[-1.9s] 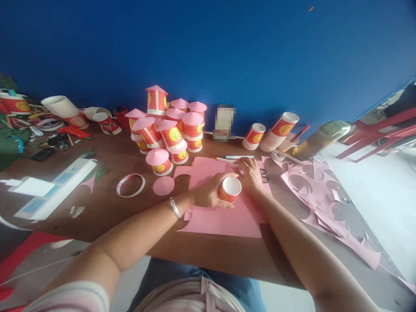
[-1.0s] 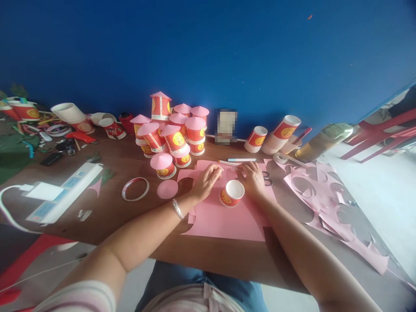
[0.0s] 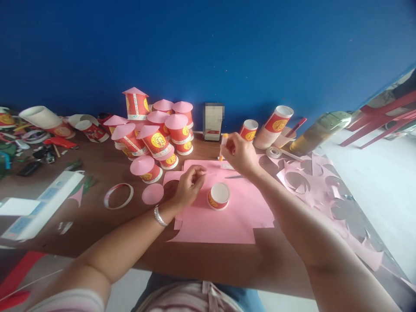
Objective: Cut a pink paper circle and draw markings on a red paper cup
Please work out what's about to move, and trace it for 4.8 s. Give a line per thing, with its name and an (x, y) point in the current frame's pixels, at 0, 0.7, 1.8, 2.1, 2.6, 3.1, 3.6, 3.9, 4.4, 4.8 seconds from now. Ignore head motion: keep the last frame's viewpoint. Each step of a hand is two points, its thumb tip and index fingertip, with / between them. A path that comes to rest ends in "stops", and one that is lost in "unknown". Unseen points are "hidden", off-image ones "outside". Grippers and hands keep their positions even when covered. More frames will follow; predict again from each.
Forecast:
red paper cup with gold emblem: (218, 197) (218, 197) (218, 197) (218, 197) (219, 194) (202, 171) stops
white marker with orange end: (222, 148) (220, 168) (253, 152) (236, 162) (240, 163) (232, 164) (231, 171) (215, 185) (217, 194) (230, 192)
small orange marker cap: (221, 159) (207, 172) (207, 171) (216, 169) stops
left hand: (206, 175)/(204, 172) (209, 172)/(206, 172) (208, 171)/(208, 171) (209, 173)/(212, 165) (223, 211)/(225, 181) (195, 165)/(207, 166) (195, 161)/(208, 165) (198, 163)/(206, 168) (199, 165)/(205, 165) (199, 163)/(204, 165)
right hand: (218, 146)/(221, 148) (220, 166)/(223, 170) (253, 149)/(250, 150) (233, 160)/(233, 158) (236, 159)/(232, 159) (225, 172)/(221, 163) (228, 176)/(220, 173) (213, 187)/(204, 185) (214, 200)/(204, 184) (216, 184)/(220, 189)

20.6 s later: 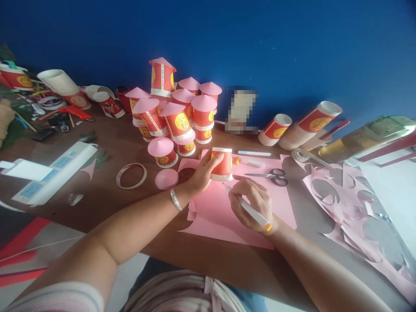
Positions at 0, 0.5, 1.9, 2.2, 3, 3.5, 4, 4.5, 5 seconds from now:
left hand: (222, 152)/(224, 156) (220, 150)/(224, 156) (226, 157)/(231, 157) (226, 157)/(228, 159) (228, 158)/(230, 158) (227, 158)/(228, 158) (227, 159)/(229, 158) stops
right hand: (234, 193)/(232, 200) (229, 194)/(228, 201) (237, 185)/(235, 193) (237, 185)/(235, 194) (237, 184)/(235, 192) (236, 187)/(234, 196) (237, 186)/(235, 194) (235, 186)/(234, 195) (238, 183)/(235, 193)

